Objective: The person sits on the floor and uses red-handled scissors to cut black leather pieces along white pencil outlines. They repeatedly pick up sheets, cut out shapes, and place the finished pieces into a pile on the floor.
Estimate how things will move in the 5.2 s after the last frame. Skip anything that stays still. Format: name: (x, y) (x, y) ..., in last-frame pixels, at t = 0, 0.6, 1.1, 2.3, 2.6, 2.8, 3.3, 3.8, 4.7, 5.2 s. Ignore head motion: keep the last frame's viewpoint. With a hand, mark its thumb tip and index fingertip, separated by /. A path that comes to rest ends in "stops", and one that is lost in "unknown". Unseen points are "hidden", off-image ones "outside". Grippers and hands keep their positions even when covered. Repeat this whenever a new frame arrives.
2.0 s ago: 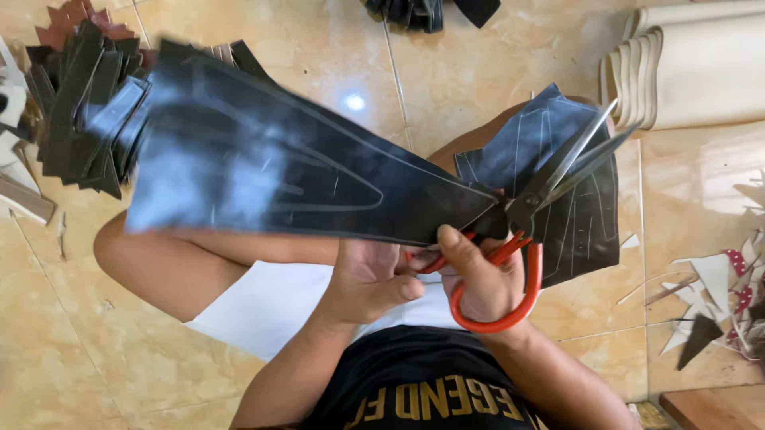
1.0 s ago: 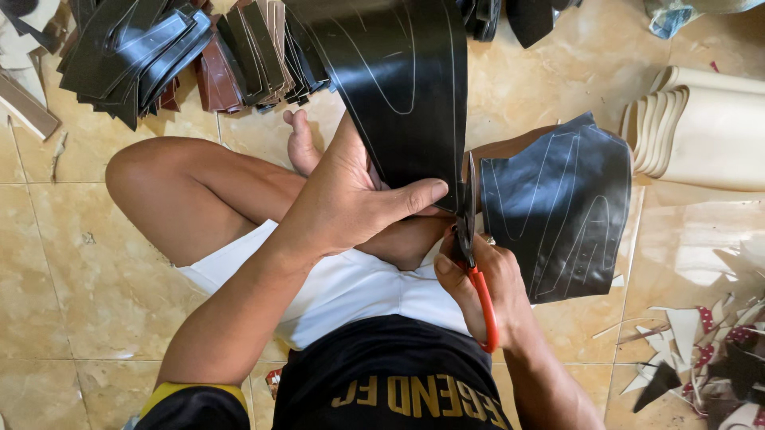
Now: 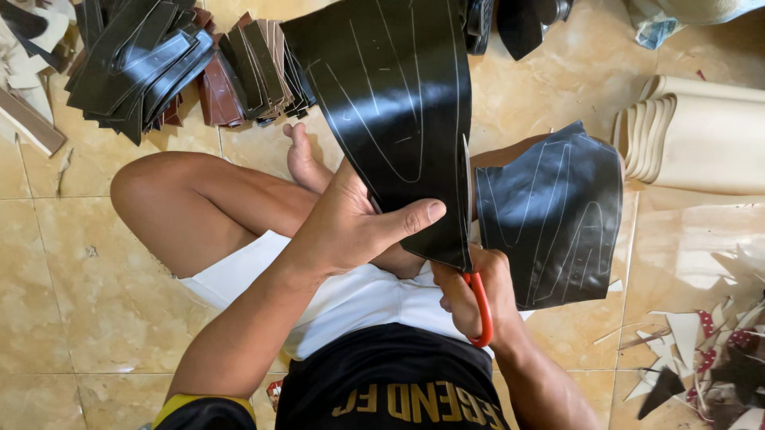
red-handled scissors: (469, 245) (460, 253) (475, 239) (469, 232) (469, 236) (476, 231) (498, 263) (458, 244) (451, 243) (455, 248)
tapered black leather piece with V outline: (400, 125) (364, 125) (405, 161) (411, 215) (409, 226) (415, 235) (351, 233) (397, 113) (439, 107) (434, 107)
left hand: (439, 211)/(434, 138) (395, 171)/(392, 145) (423, 214)/(431, 189) (416, 221)/(423, 191) (413, 236)/(424, 204) (417, 251)/(428, 215) (299, 228)/(374, 153) (415, 171)/(393, 133) (417, 192)/(426, 115) (417, 201)/(429, 124)
right hand: (443, 263)/(442, 280) (435, 280)/(435, 282) (440, 258)/(441, 251) (441, 247)/(444, 249) (437, 240)/(445, 250) (446, 234)/(447, 245) (488, 292)/(491, 282) (430, 257)/(434, 229) (429, 262)/(441, 254) (431, 261)/(445, 288)

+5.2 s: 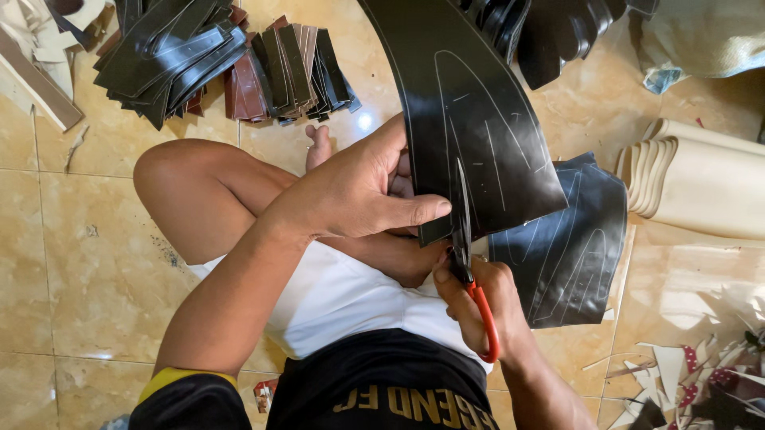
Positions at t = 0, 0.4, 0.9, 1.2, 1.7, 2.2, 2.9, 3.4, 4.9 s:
red-handled scissors: (465, 258) (459, 259) (470, 250) (470, 248) (480, 233) (474, 234) (467, 318) (480, 321) (466, 274)
tapered black leather piece with V outline: (466, 119) (475, 122) (481, 111) (469, 102) (474, 135) (460, 160) (409, 288) (488, 236) (460, 267)
left hand: (442, 208)/(458, 135) (439, 169)/(420, 72) (450, 203)/(463, 128) (454, 195)/(459, 125) (458, 205)/(460, 116) (452, 196)/(443, 129) (377, 262)/(422, 180) (437, 281)/(472, 204) (449, 230)/(439, 140)
right hand: (441, 268)/(451, 296) (436, 271)/(441, 291) (448, 272)/(446, 266) (443, 265)/(446, 287) (443, 261)/(440, 235) (434, 257)/(436, 248) (477, 360)/(489, 369) (482, 364)/(480, 371) (462, 258)/(441, 246)

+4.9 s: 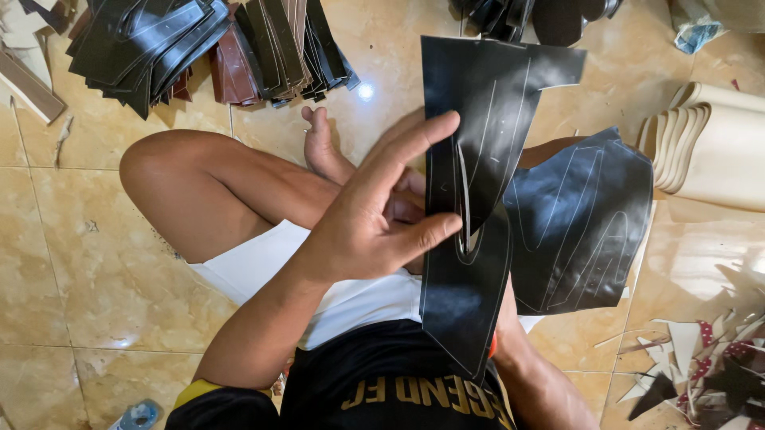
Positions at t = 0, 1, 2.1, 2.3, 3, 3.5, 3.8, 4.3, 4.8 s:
red-handled scissors: (473, 257) (536, 298) (626, 375) (575, 312) (581, 257) (487, 280) (492, 281) (500, 290) (508, 290)
tapered black leather piece with V outline: (466, 257) (439, 161) (521, 279) (547, 240) (476, 249) (457, 144) (466, 150) (468, 155) (469, 163)
left hand: (454, 216)/(443, 115) (426, 192)/(477, 109) (556, 257)/(596, 193) (533, 243)/(553, 195) (478, 250)/(491, 219) (459, 184)/(463, 165) (466, 191)/(471, 182) (472, 198)/(482, 183) (462, 211)/(460, 210)
right hand: (469, 241)/(447, 227) (506, 309)/(502, 315) (598, 363)/(590, 363) (540, 321)/(534, 310) (555, 264)/(592, 243) (463, 290)/(471, 292) (468, 286)/(477, 293) (474, 298)/(486, 307) (490, 297)/(514, 320)

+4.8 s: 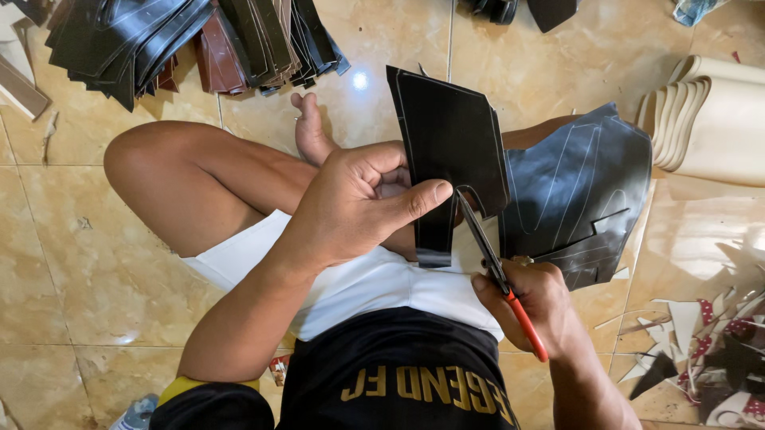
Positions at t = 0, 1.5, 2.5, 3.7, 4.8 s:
red-handled scissors: (497, 272) (628, 286) (555, 258) (512, 225) (501, 237)
tapered black leather piece with V outline: (448, 143) hidden (126, 28) stops
small black leather piece with strip outline: (583, 257) (595, 259) (527, 206) (498, 135) (545, 105)
left hand: (441, 192)/(440, 192) (541, 283)/(542, 225) (477, 213)/(482, 223) (519, 189)/(523, 154) (515, 197)/(529, 126)
right hand: (479, 280)/(504, 302) (593, 274)/(618, 278) (522, 260)/(533, 265) (486, 244)/(481, 239) (473, 245)/(474, 258)

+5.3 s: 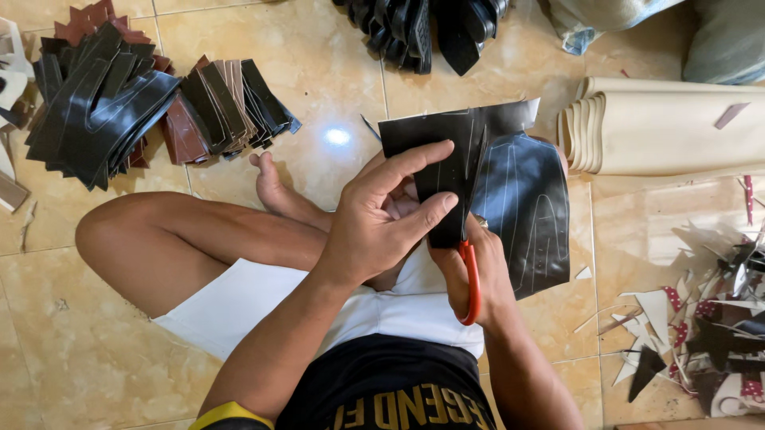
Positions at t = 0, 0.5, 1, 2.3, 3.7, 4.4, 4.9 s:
red-handled scissors: (466, 227) (461, 236) (558, 203) (448, 245) (459, 240) (461, 266) (522, 266)
tapered black leather piece with V outline: (96, 113) (96, 113) (96, 113) (96, 113) (96, 113) (96, 113) (128, 111)
small black leather piece with strip outline: (442, 161) (407, 156) (451, 165) (402, 135) (332, 179) (197, 101) (200, 110)
stack of V-shaped leather pieces: (98, 105) (98, 105) (98, 105) (98, 105) (98, 105) (98, 105) (119, 115)
left hand: (452, 203)/(446, 146) (422, 209)/(423, 156) (387, 204)/(364, 151) (416, 199)/(392, 127) (361, 195)/(346, 146) (215, 110)/(181, 84) (166, 154)/(144, 77)
right hand: (439, 240)/(443, 235) (441, 246)/(440, 273) (482, 214)/(467, 201) (420, 253)/(429, 274) (441, 258)/(432, 271) (442, 278)/(444, 292) (498, 263)/(497, 273)

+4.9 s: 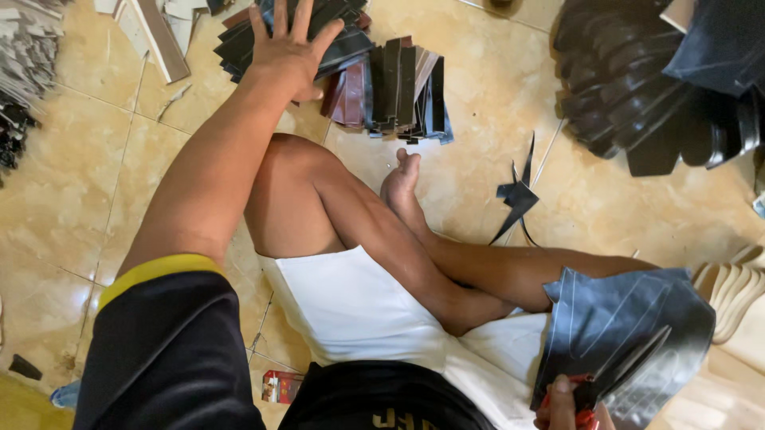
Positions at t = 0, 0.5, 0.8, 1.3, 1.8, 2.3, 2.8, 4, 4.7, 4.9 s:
red-handled scissors: (592, 392) (599, 341) (578, 334) (634, 388) outside outside outside outside outside outside
tapered black leather piece with V outline: (305, 42) (301, 27) (294, 17) (273, 25) (273, 25) (273, 25) (273, 25) hidden hidden hidden
wide black leather sheet with white outlines: (628, 334) (628, 334) (628, 334) (628, 334) (628, 334) (628, 334) (624, 323) (619, 332) (599, 341) (601, 350)
thin black leather trimming: (526, 229) (526, 229) (526, 229) (526, 229) (558, 218) hidden hidden hidden hidden hidden
stack of V-shaped leather pieces: (296, 42) (279, 28) (275, 23) (304, 53) stops
left hand: (312, 96)/(336, 18) (303, 82)/(285, 4) (309, 68)/outside (465, 182)/(494, 152) (520, 193)/(528, 187) (655, 408)/(675, 386) (608, 368)/(620, 348) (597, 394)/(610, 343) (584, 375)/(589, 344) (583, 379)/(593, 348)
right hand: (568, 374)/(558, 380) (541, 328)/(538, 337) (543, 312)/(541, 323) (597, 370)/(594, 380) outside outside outside outside outside outside

